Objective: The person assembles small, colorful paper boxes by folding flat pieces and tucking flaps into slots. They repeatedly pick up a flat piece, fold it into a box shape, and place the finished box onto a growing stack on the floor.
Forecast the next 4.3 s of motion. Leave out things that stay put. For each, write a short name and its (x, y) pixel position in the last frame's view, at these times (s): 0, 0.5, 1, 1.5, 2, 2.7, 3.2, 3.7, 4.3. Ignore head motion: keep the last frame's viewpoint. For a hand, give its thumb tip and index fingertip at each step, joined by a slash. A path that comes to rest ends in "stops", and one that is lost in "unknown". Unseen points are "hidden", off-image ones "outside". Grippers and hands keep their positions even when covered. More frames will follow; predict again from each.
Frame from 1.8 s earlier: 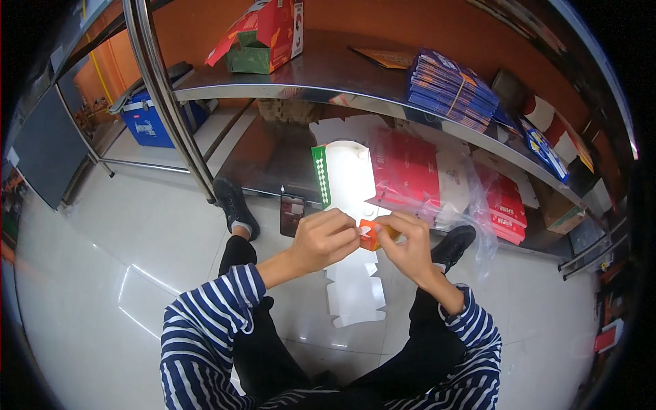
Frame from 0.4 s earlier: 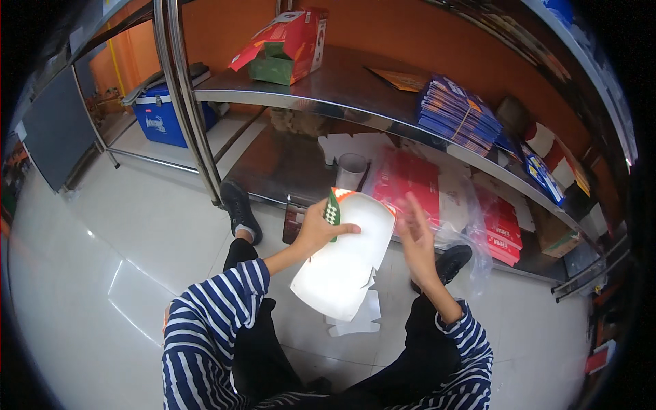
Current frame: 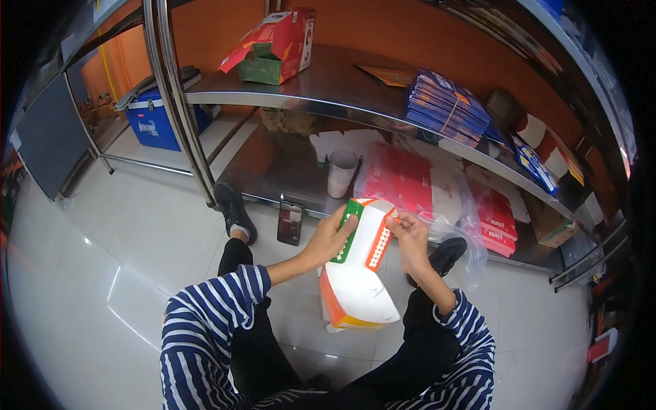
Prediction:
colorful paper food box: (359, 264) (311, 244) (202, 342) (220, 372) (187, 358) (201, 345) (201, 348) (198, 328) hidden
colorful paper food box: (333, 260) (333, 260) (333, 260) (333, 260) (333, 260) (333, 260) (333, 260) (333, 260) (347, 275)
left hand: (359, 221)/(355, 212) (321, 183)/(314, 185) (203, 390)/(157, 334) (204, 336)/(188, 324) (192, 324)/(187, 322) (182, 322)/(175, 325) (180, 338)/(170, 325) (146, 271)/(156, 249) (277, 176)/(281, 178)
right hand: (385, 218)/(386, 217) (356, 219)/(358, 209) (264, 263)/(264, 244) (275, 340)/(263, 338) (235, 334)/(227, 331) (221, 363)/(213, 351) (224, 371)/(217, 363) (366, 303)/(369, 290) (356, 334)/(340, 313)

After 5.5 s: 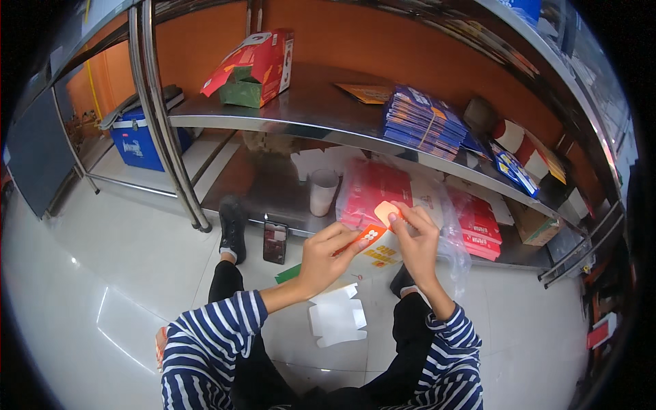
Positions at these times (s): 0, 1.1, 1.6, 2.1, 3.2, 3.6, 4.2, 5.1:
colorful paper food box: (364, 251) (326, 238) (313, 235) (350, 235) (344, 244) (345, 224) (353, 230) (363, 266)
left hand: (362, 245)/(360, 233) (363, 278)/(364, 272) (362, 278)/(363, 267) (330, 232)/(335, 213) (349, 247)/(349, 229) (346, 266)/(352, 246) (342, 275)/(352, 260) (347, 276)/(354, 253)
right hand: (394, 218)/(394, 204) (384, 269)/(378, 260) (373, 284)/(371, 270) (395, 222)/(399, 202) (365, 251)/(368, 244) (368, 254)/(363, 248) (357, 264)/(360, 248) (361, 260)/(356, 244)

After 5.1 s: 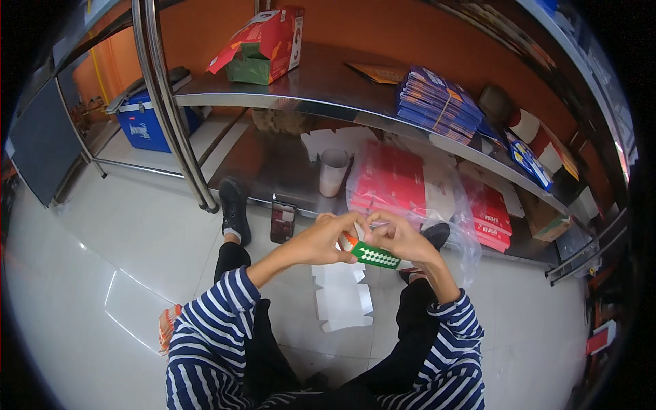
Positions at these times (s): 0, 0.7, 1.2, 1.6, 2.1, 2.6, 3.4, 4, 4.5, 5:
colorful paper food box: (371, 249) (369, 237) (345, 234) (334, 224) (333, 224) (333, 226) (334, 221) (353, 213) (349, 178) (349, 251)
left hand: (353, 259)/(361, 235) (340, 231)/(339, 213) (337, 238)/(340, 236) (335, 248)/(341, 248) (335, 247)/(344, 246) (342, 262)/(340, 253) (344, 252)/(345, 248) (325, 242)/(323, 229) (315, 217)/(316, 197) (341, 228)/(345, 219)
right hand: (368, 243)/(364, 226) (383, 239)/(386, 232) (372, 241)/(368, 234) (356, 252)/(354, 250) (352, 255)/(353, 249) (353, 253)/(355, 250) (351, 245)/(358, 235) (404, 201)/(407, 185) (386, 218)/(382, 203) (361, 228)/(358, 211)

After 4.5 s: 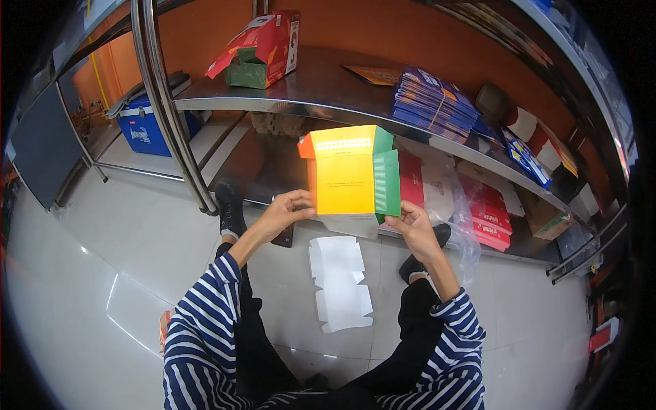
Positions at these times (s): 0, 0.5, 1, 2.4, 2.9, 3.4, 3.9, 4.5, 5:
colorful paper food box: (348, 179) (349, 251) (354, 235) (359, 218) (356, 222) (347, 230) (342, 234) (338, 237) (358, 201)
left hand: (315, 219)/(317, 198) (341, 229)/(345, 220) (339, 238)/(349, 233) (338, 243)/(338, 227) (330, 225)/(325, 212) (326, 224)/(323, 213) (325, 225)/(322, 213) (332, 216)/(333, 210) (343, 234)/(350, 219)
right hand: (385, 219)/(381, 204) (360, 229)/(358, 212) (359, 235)/(354, 226) (366, 241)/(368, 230) (379, 238)/(384, 229) (372, 251)/(371, 239) (374, 249)/(371, 239) (365, 244)/(361, 232) (357, 234)/(358, 228)

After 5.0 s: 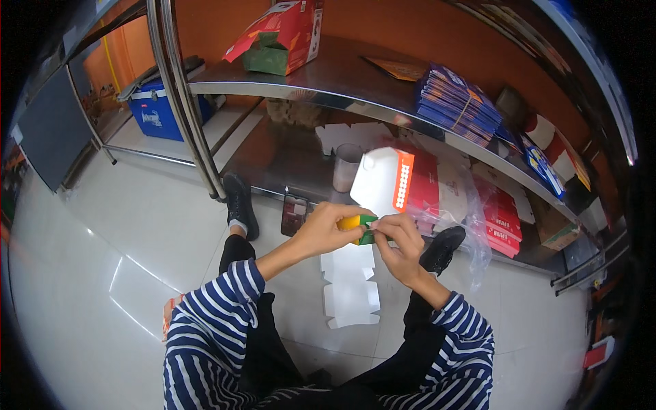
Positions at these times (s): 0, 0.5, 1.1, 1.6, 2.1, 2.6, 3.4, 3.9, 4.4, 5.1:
colorful paper food box: (377, 197) (378, 199) (365, 209) (356, 220) (347, 199) (350, 185) (351, 185) (378, 220) (376, 241) (339, 241)
left hand: (360, 230)/(368, 215) (359, 253)/(367, 236) (338, 225)/(348, 198) (360, 224)/(359, 209) (358, 222)/(359, 209) (362, 230)/(361, 223) (368, 228)/(371, 212) (352, 258)/(361, 252) (353, 290)/(362, 286) (333, 193)/(324, 189)
right hand: (374, 231)/(376, 225) (370, 237)/(374, 227) (407, 225)/(403, 213) (388, 208)/(387, 206) (377, 213)/(376, 204) (384, 224)/(378, 212) (376, 235)/(377, 225) (428, 187)/(415, 180) (400, 197)/(391, 189) (371, 203)/(371, 193)

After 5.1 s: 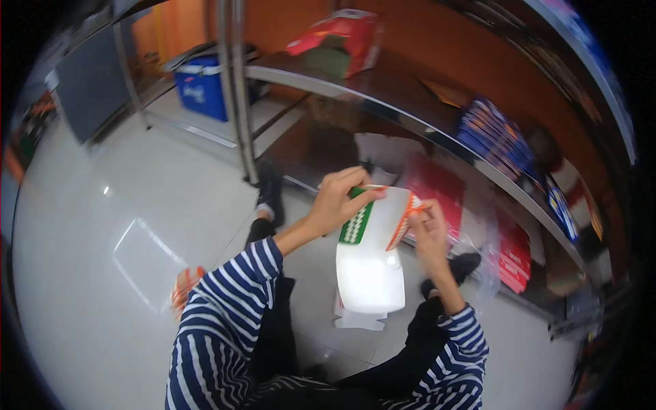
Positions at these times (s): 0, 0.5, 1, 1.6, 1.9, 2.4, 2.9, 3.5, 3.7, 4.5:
colorful paper food box: (373, 244) (202, 286) (219, 333) (199, 328) (205, 326) (199, 320) (200, 315) (208, 319) (209, 310) (195, 318)
left hand: (378, 198)/(369, 193) (183, 346)/(151, 273) (212, 296)/(199, 270) (202, 287)/(197, 261) (208, 291)/(206, 272) (201, 285)/(204, 274) (197, 280)/(197, 264) (239, 336)/(231, 319) (237, 334)/(232, 317) (226, 354)/(215, 340)
right hand: (409, 214)/(410, 206) (282, 238)/(283, 214) (267, 315)/(255, 315) (238, 313)/(226, 312) (245, 311)/(233, 311) (236, 299)/(225, 298) (221, 297)/(213, 295) (215, 302)/(208, 300) (216, 293)/(211, 288) (375, 322)/(369, 299)

